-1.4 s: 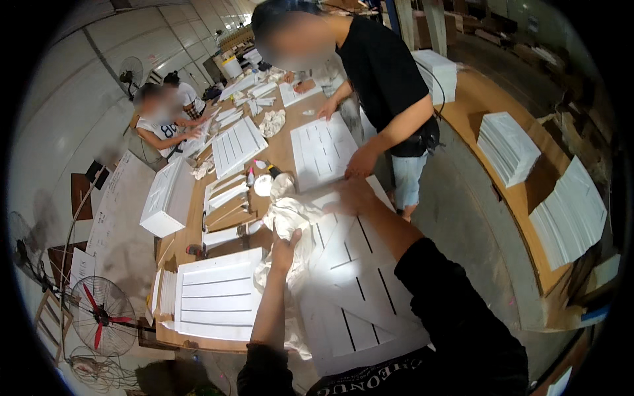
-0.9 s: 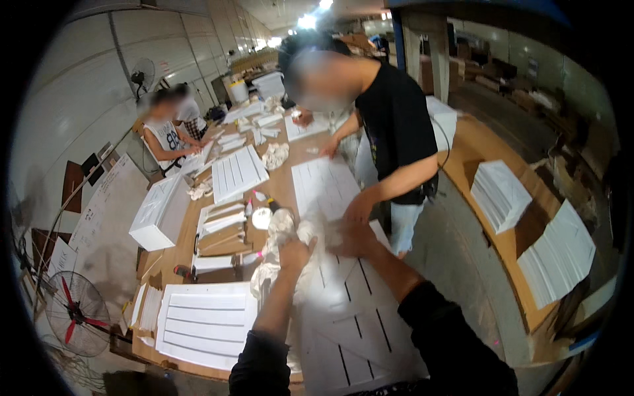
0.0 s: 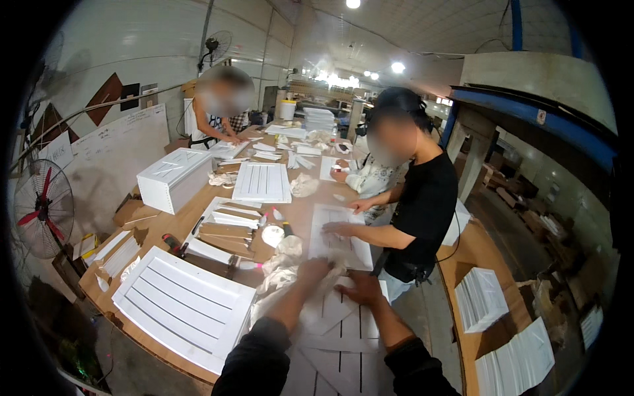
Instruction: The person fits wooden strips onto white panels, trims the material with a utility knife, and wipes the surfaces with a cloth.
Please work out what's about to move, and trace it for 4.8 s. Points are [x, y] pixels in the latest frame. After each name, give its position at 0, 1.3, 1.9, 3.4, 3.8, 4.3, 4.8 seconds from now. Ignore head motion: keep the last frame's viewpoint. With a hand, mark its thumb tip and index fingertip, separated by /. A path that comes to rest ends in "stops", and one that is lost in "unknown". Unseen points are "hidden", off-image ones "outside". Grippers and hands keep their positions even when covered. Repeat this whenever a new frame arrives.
white wiping cloth: [297, 279] [273, 353] [292, 276] [295, 376] [251, 389] outside outside
left hand: [334, 265]/[323, 268] [279, 359]/[277, 355] [290, 310]/[300, 290] outside/[268, 392] outside/[251, 395] outside outside
right hand: [339, 288]/[343, 272] [389, 354]/[380, 340] [370, 355]/[387, 326] [372, 347]/[382, 324] [390, 376]/[396, 360] [424, 362]/[401, 366] unknown

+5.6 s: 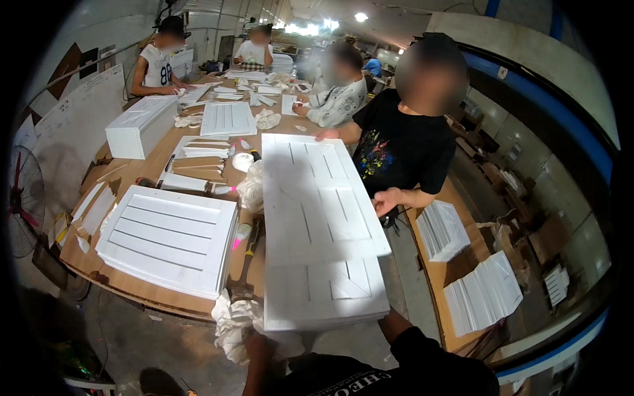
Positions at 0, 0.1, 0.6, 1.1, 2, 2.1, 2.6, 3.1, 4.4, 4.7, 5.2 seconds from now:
white wiping cloth: [238, 325] [238, 321] [246, 336] [244, 330] [255, 325] [247, 329] [230, 350] [136, 312] [128, 163] [123, 163] [123, 163]
left hand: [276, 336]/[266, 328] [275, 337]/[265, 331] [263, 349]/[238, 314] [272, 341]/[252, 302] [298, 330]/[274, 293] [292, 339]/[269, 302] [206, 324]/[211, 319] [57, 266]/[70, 250] [113, 165]/[112, 147] [68, 191]/[68, 186] [67, 216]/[65, 213]

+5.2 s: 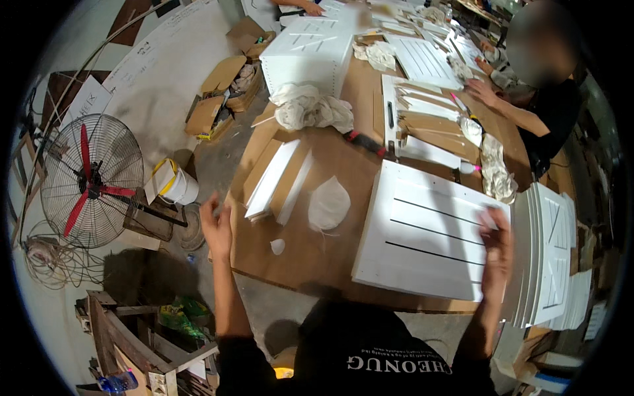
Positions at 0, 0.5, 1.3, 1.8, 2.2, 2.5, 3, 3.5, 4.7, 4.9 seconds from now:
white dust mask: [328, 204] [328, 204] [328, 204] [328, 204] [328, 204] [328, 204] [328, 204] [328, 204] [336, 197] [319, 193]
small white teardrop-shaped piece: [277, 246] [277, 246] [277, 246] [277, 246] hidden hidden hidden [281, 234] [381, 142] [381, 142]
left hand: [223, 204]/[216, 197] [267, 162]/[276, 167] [251, 173]/[256, 179] [228, 249]/[235, 247] [294, 254]/[283, 246] [320, 227]/[308, 213] [279, 248]/[270, 227] [292, 220]/[287, 215] [339, 223]/[319, 194] [333, 197]/[327, 180]
right hand: [494, 253]/[497, 210] [294, 168]/[302, 172] [273, 180]/[285, 177] [366, 192]/[352, 185] [443, 187]/[455, 171] [437, 190]/[447, 176] [443, 184]/[452, 174] [454, 191]/[464, 180] [460, 200]/[467, 191] [444, 188]/[453, 172]

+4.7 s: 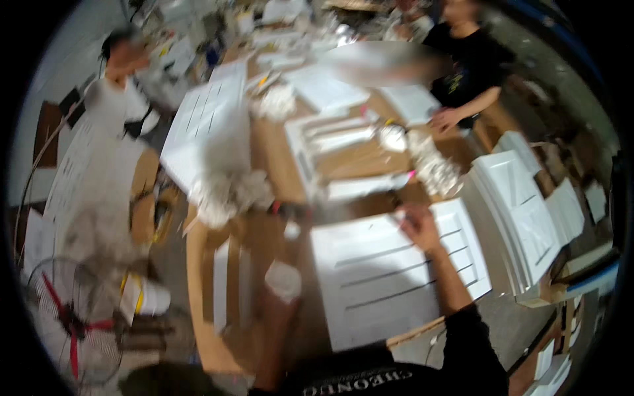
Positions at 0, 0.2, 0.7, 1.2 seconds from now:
white dust mask: [283, 280] [265, 288] [300, 260] [279, 283]
left hand: [299, 300]/[268, 283] [279, 286]/[267, 271] [284, 280]/[272, 264] [287, 282]/[281, 269]
right hand: [399, 226]/[401, 213] [376, 228]/[378, 208] [297, 287]/[302, 252] [298, 287]/[311, 249]

